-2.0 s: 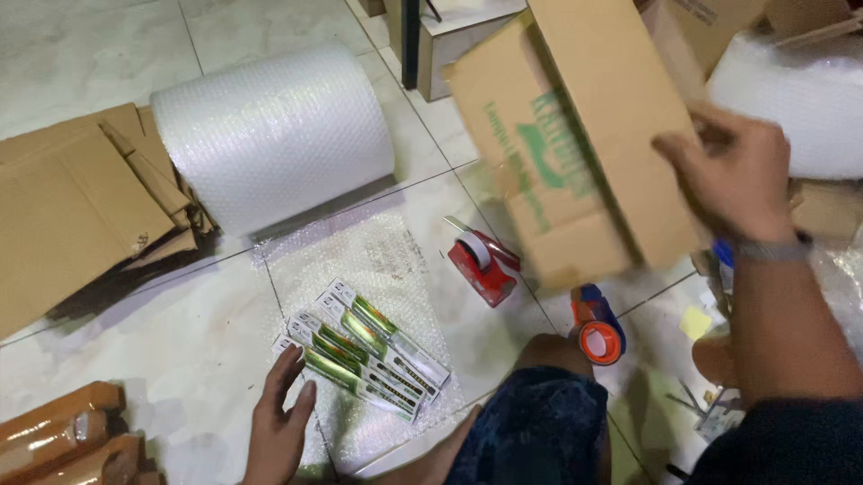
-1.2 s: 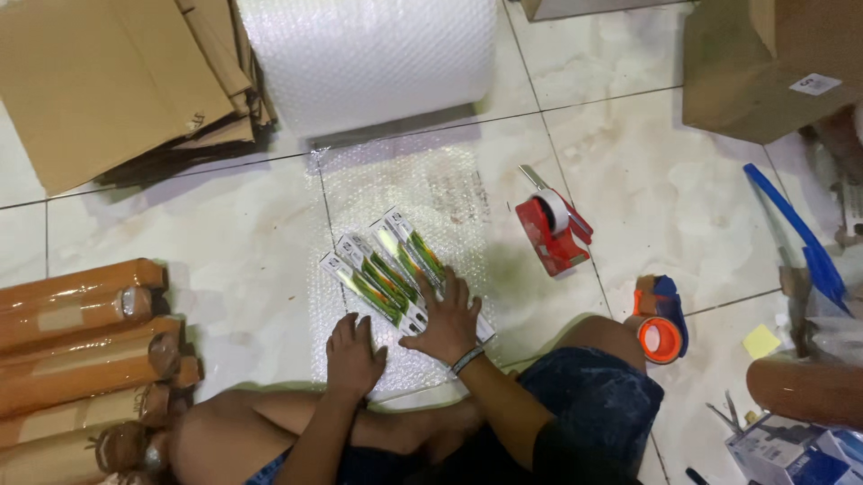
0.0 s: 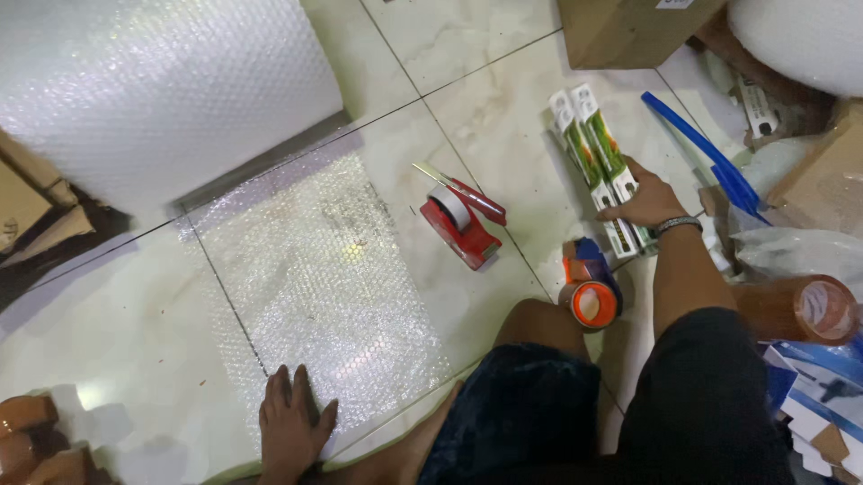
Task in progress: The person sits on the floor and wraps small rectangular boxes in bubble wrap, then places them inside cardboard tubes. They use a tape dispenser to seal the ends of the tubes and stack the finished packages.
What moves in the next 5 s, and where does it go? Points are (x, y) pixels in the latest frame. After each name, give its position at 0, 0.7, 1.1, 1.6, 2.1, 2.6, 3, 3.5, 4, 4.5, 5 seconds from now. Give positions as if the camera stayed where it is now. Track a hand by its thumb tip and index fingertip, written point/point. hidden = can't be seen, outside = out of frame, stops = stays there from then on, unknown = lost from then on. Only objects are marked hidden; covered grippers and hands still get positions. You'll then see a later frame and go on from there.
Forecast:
bunch of slim green and white boxes: (603, 168) (596, 208) stops
single slim green and white box: hidden (440, 223) (360, 372) (362, 375) (359, 382) (335, 384) (351, 358) (338, 363) (315, 309) (360, 376) (326, 319)
bubble wrap sheet: (310, 296) (310, 296) (319, 287) (317, 293) (315, 289) (298, 286) (309, 282) (302, 278) (287, 252) (329, 327) (311, 303)
left hand: (334, 403)/(299, 367) (358, 424)/(361, 407) (361, 420)/(359, 417) (354, 422)/(353, 423) (354, 424)/(353, 413) (351, 410)/(349, 390) (338, 379)/(341, 350) (286, 366)/(268, 364) (308, 339)/(300, 305) (303, 322)/(296, 298) (333, 355)/(318, 306)
right hand: (600, 218)/(626, 155) (499, 266)/(481, 229) (376, 374)/(360, 374) (381, 374)/(365, 377) (376, 382)/(360, 382) (366, 366)/(361, 361) (370, 364)/(366, 335) (359, 333)/(357, 309) (314, 332)/(321, 301) (352, 404)/(357, 361) (367, 251)/(377, 232)

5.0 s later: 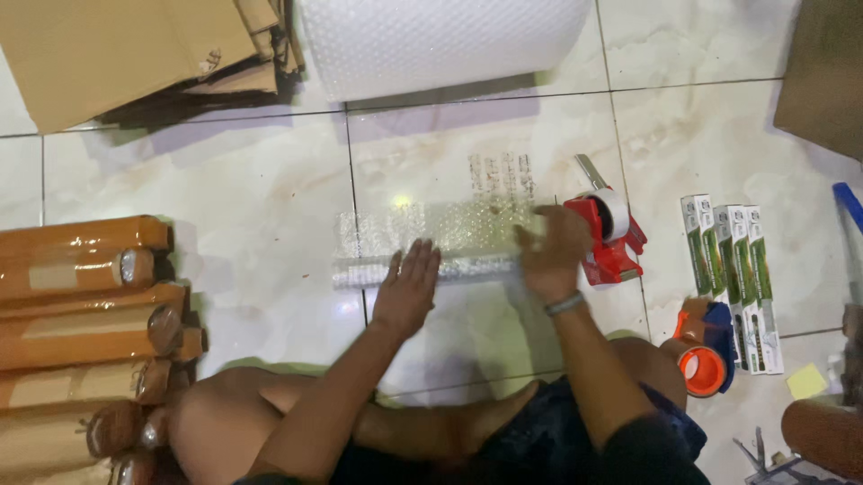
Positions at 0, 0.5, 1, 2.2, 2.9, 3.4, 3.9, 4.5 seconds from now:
single slim green and white box: (438, 269) (465, 245) (502, 324) outside (482, 453) (463, 445) (479, 431) (469, 425)
bubble wrap sheet: (434, 249) (465, 245) (505, 325) outside (482, 453) (463, 445) (479, 431) (469, 425)
red tape dispenser: (607, 237) (612, 229) (624, 224) stops
left hand: (429, 305)/(437, 254) (434, 285)/(416, 253) (493, 379)/(501, 333) (500, 429)/(520, 405) (470, 475)/(459, 452) (474, 453)/(436, 407) (488, 447)/(462, 447) (480, 466)/(441, 462)
right hand: (516, 225)/(534, 212) (609, 273)/(641, 253) (645, 235)/(654, 237) (522, 417)/(508, 407) (502, 474)/(509, 450) (483, 442)/(480, 394) (578, 343)/(583, 352) (641, 242)/(647, 244)

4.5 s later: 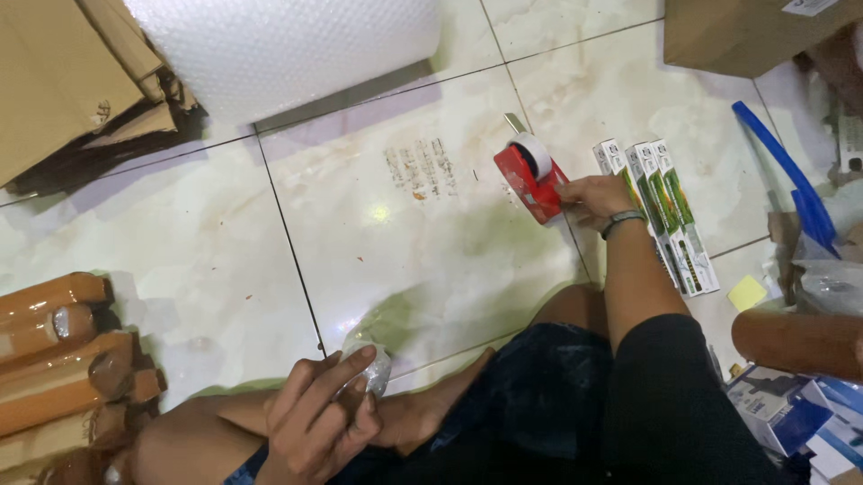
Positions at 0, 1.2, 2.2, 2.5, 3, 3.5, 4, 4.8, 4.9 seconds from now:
single slim green and white box: (361, 370) (357, 420) (372, 377) (402, 409) (378, 400) (395, 333) (387, 373) (378, 402) (374, 391)
bubble wrap sheet: (361, 370) (356, 416) (372, 377) (402, 409) (378, 400) (389, 338) (387, 373) (377, 399) (373, 388)
left hand: (370, 402)/(344, 410) (356, 445)/(328, 458) outside/(337, 354) (416, 434)/(402, 352) (400, 425)/(383, 331) (404, 382)/(335, 336) (385, 406)/(359, 381) (385, 445)/(377, 389) (369, 422)/(377, 386)
right hand: (555, 189)/(563, 191) (386, 406)/(398, 393) (400, 329)/(379, 334) (409, 415)/(387, 371) (362, 451)/(389, 421) (413, 373)/(426, 321) (407, 386)/(416, 356) (404, 423)/(391, 398) (400, 403)/(398, 391)

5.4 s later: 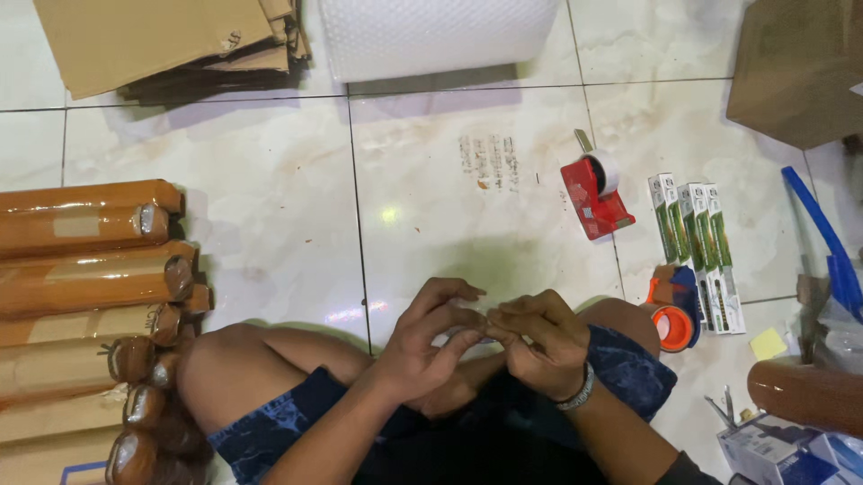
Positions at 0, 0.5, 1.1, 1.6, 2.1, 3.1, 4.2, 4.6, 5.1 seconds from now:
single slim green and white box: (486, 315) (508, 300) (481, 299) (489, 315) (494, 349) (406, 292) (465, 232) (517, 208) (400, 289)
bubble wrap sheet: (465, 327) (508, 300) (481, 299) (489, 315) (494, 349) (406, 292) (465, 232) (517, 208) (400, 289)
brown cardboard sheet: (151, 40) (151, 40) (151, 40) (151, 40) (151, 40) (151, 40) (184, 112) (371, 254) (397, 242)
left hand: (475, 328)/(482, 324) (515, 302)/(514, 300) (477, 302)/(466, 312) (493, 321)/(471, 334) (504, 362)/(488, 362) (432, 293)/(414, 265) (188, 197)/(173, 190) (356, 318)/(351, 315) (387, 314)/(387, 312)
right hand: (497, 321)/(495, 322) (573, 282)/(560, 297) (611, 207)/(615, 212) (629, 246)/(634, 253) (527, 343)/(525, 360) (427, 356)/(463, 288) (480, 276)/(503, 248) (542, 257)/(553, 231) (444, 302)/(420, 287)

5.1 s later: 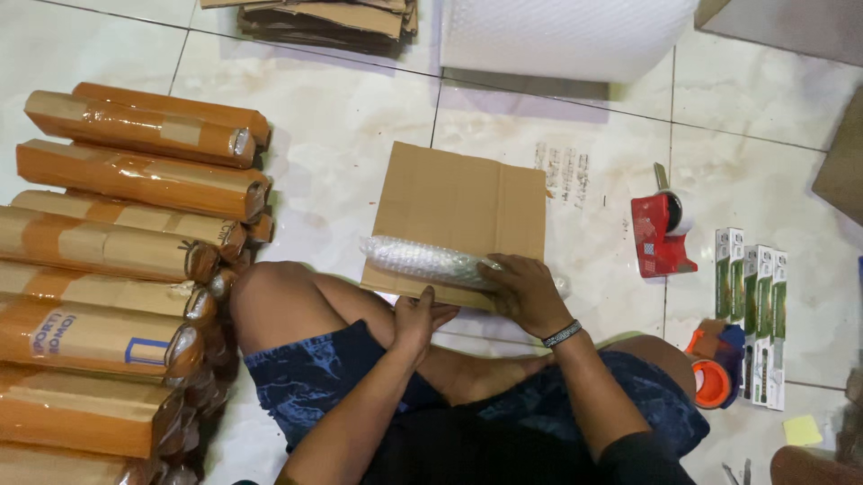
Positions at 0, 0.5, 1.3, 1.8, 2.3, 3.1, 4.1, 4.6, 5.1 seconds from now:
brown cardboard sheet: (458, 225) (459, 222) (468, 212) (465, 252) (470, 258) (475, 226) (492, 247) (491, 249) (477, 213)
blue and orange tape gun: (713, 364) (713, 364) (713, 364) (713, 364) (713, 364) (713, 364) (757, 368) (502, 241) (490, 203)
left hand: (433, 290)/(431, 289) (432, 286)/(433, 290) (459, 226)/(449, 227) (446, 302)/(447, 255) (445, 299)/(452, 250) (457, 257)/(456, 215) (480, 273)/(461, 243) (477, 272)/(461, 248) (466, 258)/(458, 200)
right hand: (497, 291)/(478, 270) (474, 303)/(471, 272) (463, 268)/(480, 237) (469, 294)/(486, 266) (475, 295)/(482, 250) (480, 273)/(481, 210) (765, 385)/(790, 389) (488, 258)/(493, 233) (481, 230)/(489, 190)

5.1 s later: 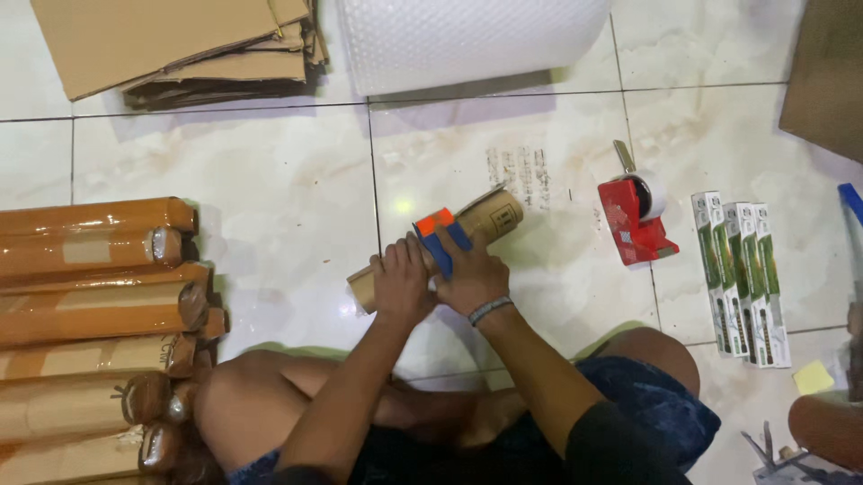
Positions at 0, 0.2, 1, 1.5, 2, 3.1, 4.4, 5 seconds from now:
brown cardboard sheet: (434, 251) (433, 244) (435, 227) (430, 270) (392, 286) (371, 255) (401, 272) (368, 250)
blue and orange tape gun: (444, 241) (456, 259) (464, 267) (451, 296) (483, 344) (464, 313) (464, 296) (481, 305)
left hand: (435, 296)/(411, 239) (427, 272)/(406, 248) (424, 260)/(406, 197) (416, 296)/(426, 265) (377, 297)/(390, 288) (327, 200)/(261, 187) (425, 308)/(410, 195) (423, 335)/(429, 249)
right hand: (440, 275)/(439, 229) (450, 287)/(453, 251) (459, 297)/(463, 259) (444, 329)/(440, 284) (495, 374)/(487, 343) (470, 334)/(468, 308) (451, 319)/(456, 280) (489, 330)/(482, 304)

